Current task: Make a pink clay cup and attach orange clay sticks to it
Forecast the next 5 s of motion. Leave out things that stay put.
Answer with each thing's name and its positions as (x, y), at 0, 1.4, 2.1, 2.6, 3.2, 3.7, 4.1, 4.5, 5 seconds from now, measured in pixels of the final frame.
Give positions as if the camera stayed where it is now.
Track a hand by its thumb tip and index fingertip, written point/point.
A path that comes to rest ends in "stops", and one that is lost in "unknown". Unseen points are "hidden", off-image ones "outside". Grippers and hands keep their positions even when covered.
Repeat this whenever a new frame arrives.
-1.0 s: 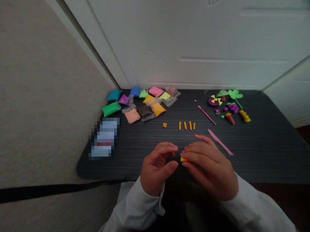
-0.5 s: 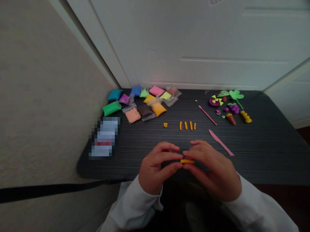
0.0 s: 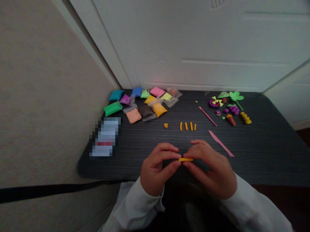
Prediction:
left hand: (178, 164)/(181, 158) (181, 161)/(183, 159) (180, 160)/(181, 158) (178, 159)/(181, 157) (182, 160)/(183, 158) (180, 159)/(181, 157) (180, 159)/(182, 157) (178, 158)/(180, 156) (178, 158)/(179, 156)

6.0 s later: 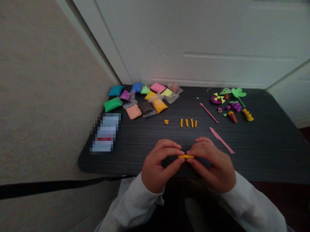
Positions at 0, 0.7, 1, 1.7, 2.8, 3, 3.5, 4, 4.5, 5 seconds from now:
orange clay stick: (186, 157) (185, 146) stops
left hand: (181, 161)/(185, 155) (182, 151)/(184, 144) stops
right hand: (190, 160)/(187, 156) (189, 151)/(187, 145) (190, 149)/(188, 143) (188, 150)/(186, 145) (188, 150)/(184, 145) (188, 152)/(186, 142) (188, 150)/(185, 142) (189, 149)/(186, 145) stops

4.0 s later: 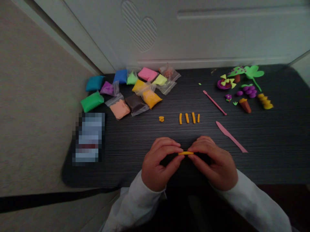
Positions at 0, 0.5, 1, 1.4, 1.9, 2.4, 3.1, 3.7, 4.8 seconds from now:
orange clay stick: (186, 153) (185, 153) (186, 152) (178, 155) (176, 151) (180, 151) (182, 154) (184, 160) (185, 160)
left hand: (181, 158)/(183, 152) (179, 158)/(183, 152) (181, 159)/(184, 152) (165, 144)/(169, 143) (164, 146)/(166, 142) (169, 151)/(170, 145) (177, 159)/(180, 154) (175, 161)/(177, 161) (177, 164)/(181, 157)
right hand: (192, 157)/(188, 153) (192, 158)/(188, 151) (194, 156)/(189, 151) (184, 154)/(182, 152) (181, 157)/(177, 145) (184, 154)/(180, 151) (186, 159)/(181, 154) (184, 164)/(182, 159) (185, 164)/(182, 160)

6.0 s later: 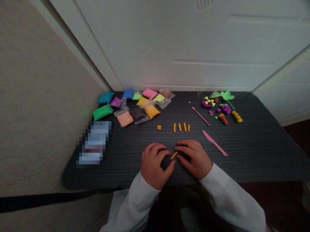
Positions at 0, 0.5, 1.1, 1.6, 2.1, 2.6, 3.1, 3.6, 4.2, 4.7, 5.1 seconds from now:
left hand: (171, 159)/(171, 154) (171, 155)/(171, 153) (170, 158)/(170, 156) (170, 159)/(172, 156) (163, 154)/(165, 150) (165, 159)/(167, 156) (165, 158)/(167, 156) (166, 159)/(168, 156) (166, 159)/(169, 156) (166, 159)/(169, 156) (166, 159)/(167, 152)
right hand: (179, 156)/(175, 148) (177, 154)/(175, 152) (180, 153)/(178, 148) (177, 158)/(174, 152) (172, 157)/(171, 155) (171, 160)/(169, 154) (169, 159)/(168, 157) (172, 160)/(170, 157) (175, 160)/(172, 156) stops

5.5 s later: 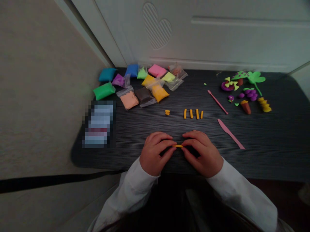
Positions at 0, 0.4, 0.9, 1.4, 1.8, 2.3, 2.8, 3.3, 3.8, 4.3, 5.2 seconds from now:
left hand: (174, 148)/(176, 145) (175, 150)/(178, 146) (175, 150)/(178, 146) (175, 150)/(177, 147) (177, 151)/(178, 147) stops

